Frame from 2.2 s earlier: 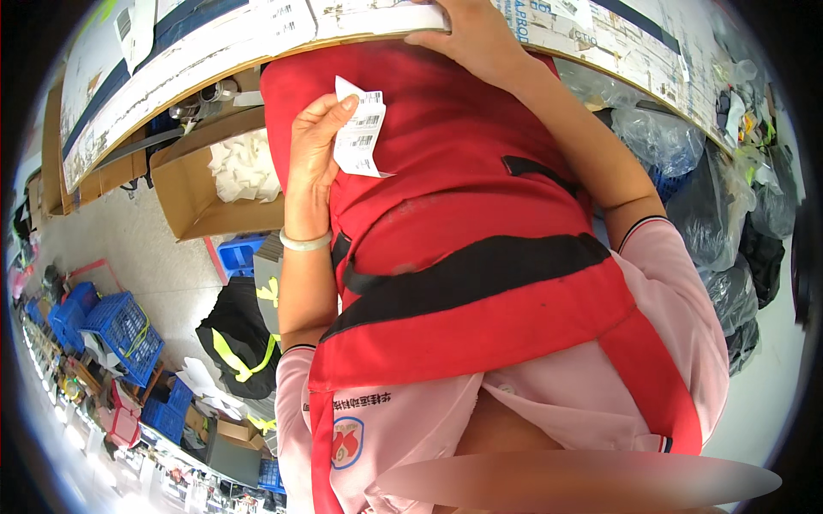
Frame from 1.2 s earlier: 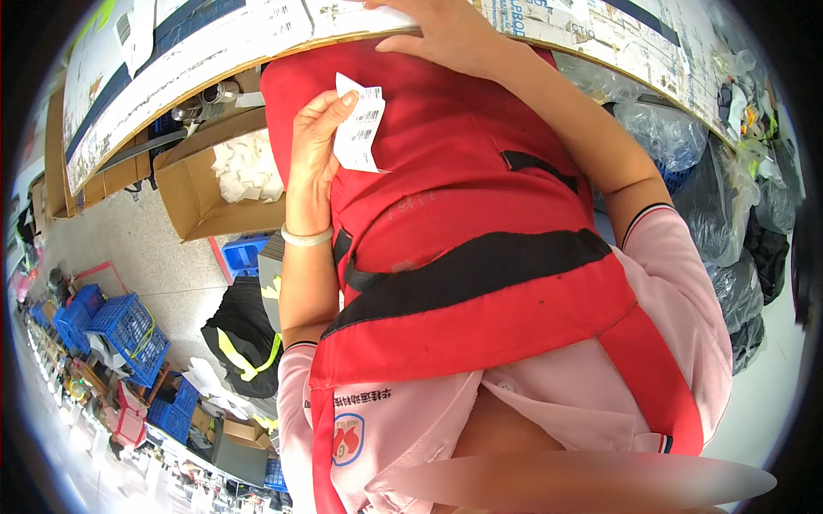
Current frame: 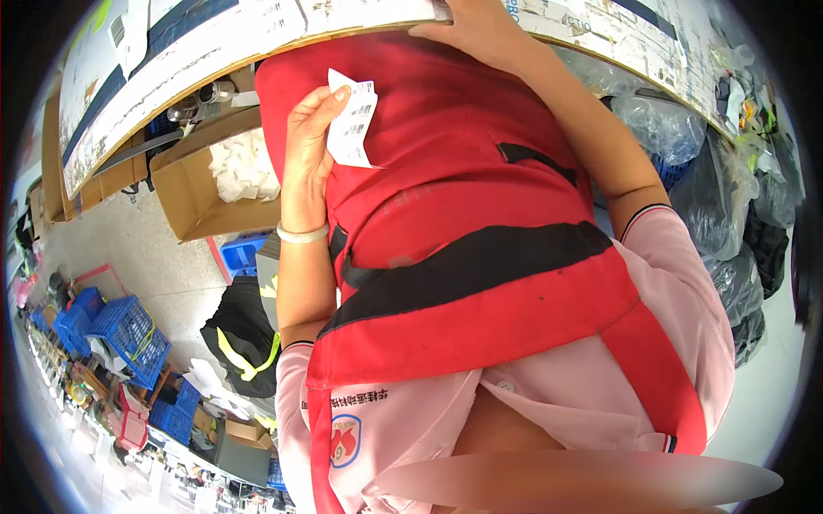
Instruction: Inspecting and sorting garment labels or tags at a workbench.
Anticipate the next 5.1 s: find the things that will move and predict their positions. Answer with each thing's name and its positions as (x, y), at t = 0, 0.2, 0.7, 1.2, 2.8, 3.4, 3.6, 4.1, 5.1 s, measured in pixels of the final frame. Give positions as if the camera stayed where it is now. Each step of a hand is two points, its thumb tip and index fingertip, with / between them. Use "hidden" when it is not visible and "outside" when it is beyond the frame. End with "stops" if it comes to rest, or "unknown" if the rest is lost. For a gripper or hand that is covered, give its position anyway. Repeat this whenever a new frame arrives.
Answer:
white barcode label backing strip: (352, 120) (353, 118) (354, 120) (358, 120) hidden (348, 123) (347, 121) (368, 112) (364, 124)
stack of white garment tags: (414, 10) (423, 9) (423, 11) outside (379, 12) hidden hidden hidden hidden
white garment tag: hidden hidden hidden hidden (387, 7) outside outside outside hidden
right hand: (419, 26)/outside (428, 20)/outside (428, 24)/outside outside (412, 2)/(418, 11) outside outside/(578, 6) (403, 56)/(396, 58) outside/(414, 8)

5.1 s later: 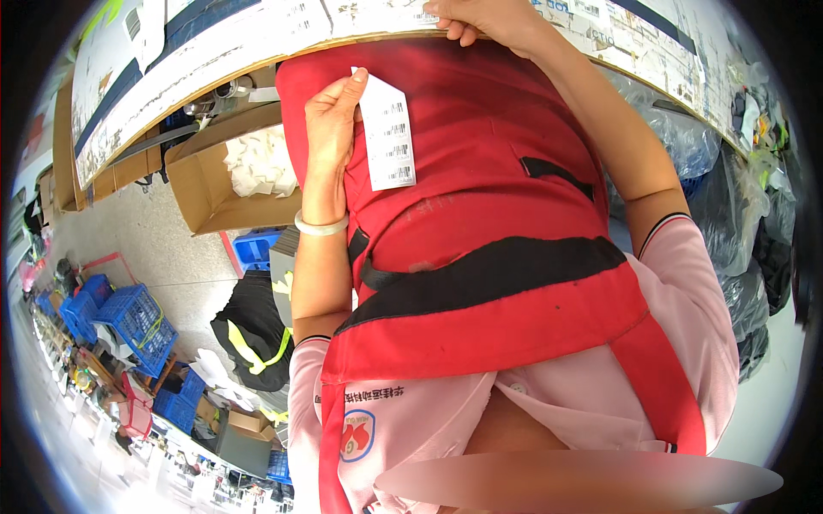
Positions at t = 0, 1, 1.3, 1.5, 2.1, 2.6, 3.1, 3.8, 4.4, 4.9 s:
white barcode label backing strip: (386, 130) (383, 130) (386, 125) (372, 132) (381, 117) (398, 126) (404, 139) (379, 143) (384, 132) (400, 101)
stack of white garment tags: hidden hidden hidden hidden hidden hidden hidden (421, 20) (456, 15) (433, 15)
white garment tag: (409, 15) (402, 16) (417, 5) outside hidden hidden hidden hidden hidden hidden
white barcode sticker: hidden hidden hidden hidden hidden (377, 97) (414, 44) hidden hidden hidden
left hand: (361, 74)/(373, 83) (358, 73)/(369, 79) (360, 69)/(372, 76) (341, 77)/(355, 82) (325, 73)/(346, 70) (384, 101)/(386, 83) (373, 87)/(399, 103) (354, 80)/(382, 91) (369, 83)/(376, 71) (378, 53)/(376, 30)
right hand: (437, 5)/(439, 15) (430, 4)/(435, 16) outside/(446, 11) outside (444, 63)/(439, 68) (404, 95)/(401, 101) (439, 48)/(436, 33) (421, 33)/outside (457, 21)/outside (484, 17)/outside

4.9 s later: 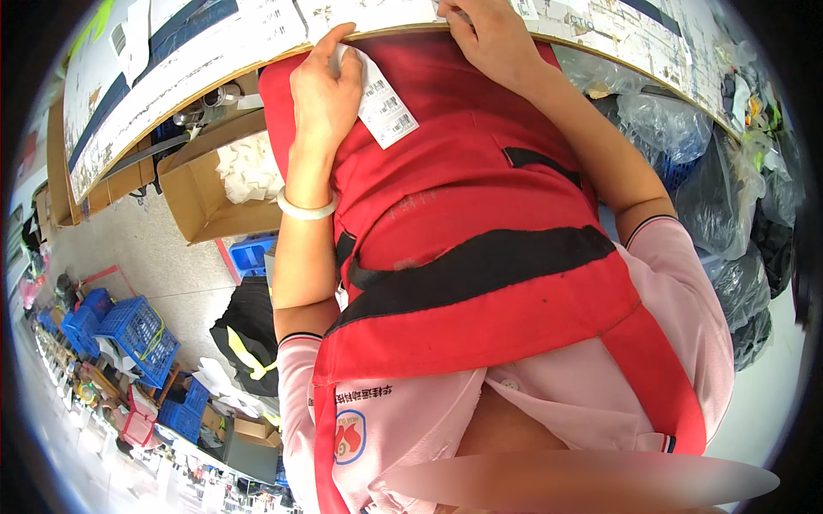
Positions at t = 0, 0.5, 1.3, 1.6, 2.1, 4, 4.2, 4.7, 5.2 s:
white barcode label backing strip: (378, 99) (380, 97) (364, 120) (364, 121) (363, 122) hidden (370, 117) (371, 114) (365, 117)
stack of white garment tags: (405, 12) (408, 12) (521, 8) (517, 5) hidden hidden hidden hidden hidden
left hand: (353, 53)/(351, 31) (355, 51)/(352, 29) (335, 78)/(336, 62) stops
right hand: (456, 10)/outside (453, 9)/outside outside outside outside (402, 2)/(406, 10) (402, 2)/(406, 11) outside/(421, 2) outside

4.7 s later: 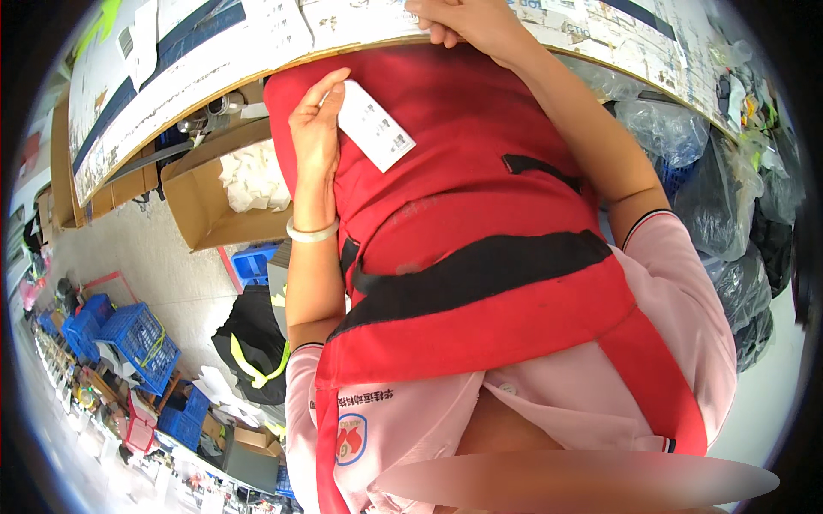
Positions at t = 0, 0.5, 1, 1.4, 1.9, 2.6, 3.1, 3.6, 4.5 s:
left hand: (338, 85)/(344, 72) (350, 106)/(349, 84) (355, 105)/(360, 90) (364, 111)/(375, 107) (345, 95)/(369, 101) (349, 96)/(369, 100) (348, 97)/(367, 99) (344, 103)/(359, 101) (365, 112)/(371, 96)
right hand: (418, 3)/(420, 15) (563, 4)/(580, 3) (385, 108)/(389, 114) (387, 82)/(383, 80) (407, 12)/(411, 21) (403, 14)/(407, 21) (401, 15)/(406, 26) (476, 4)/(473, 10) (391, 112)/(396, 117)

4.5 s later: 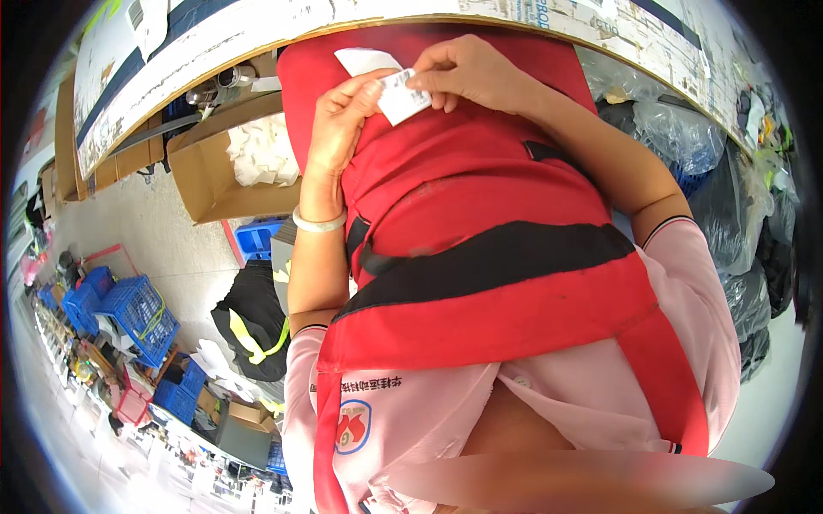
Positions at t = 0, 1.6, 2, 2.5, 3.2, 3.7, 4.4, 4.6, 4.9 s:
white barcode label backing strip: (391, 87) (387, 93) (387, 93) (387, 92) (392, 99) (374, 74) (378, 88) stops
left hand: (384, 86)/(391, 72) (368, 72)/(390, 78) (368, 73)/(390, 77) (367, 72)/(390, 76) (385, 94)/(386, 76) (375, 81)/(388, 74) (349, 68)/(387, 81) (361, 72)/(388, 81) (365, 73)/(388, 80)
right hand: (412, 88)/(416, 94) outside/(433, 2) outside/(432, 2) outside outside/(605, 5) (407, 83)/(409, 89) (440, 0)/(440, 2) outside (405, 24)/outside

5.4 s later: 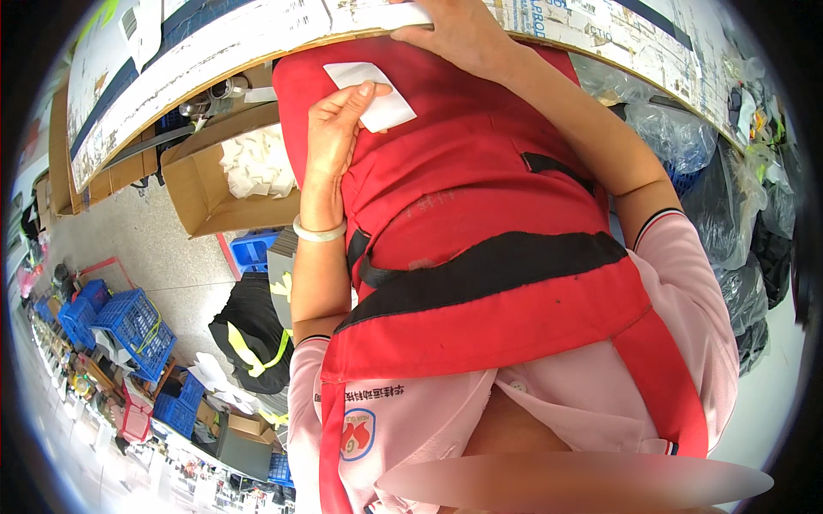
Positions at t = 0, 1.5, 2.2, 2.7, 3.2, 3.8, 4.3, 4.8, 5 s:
stack of white garment tags: (404, 17) (452, 14) (450, 9) (423, 4) (452, 15) (416, 8) (403, 14) stops
right hand: (407, 30)/outside (453, 29)/outside (449, 26)/outside outside (456, 34)/outside outside (435, 1)/(438, 10) stops

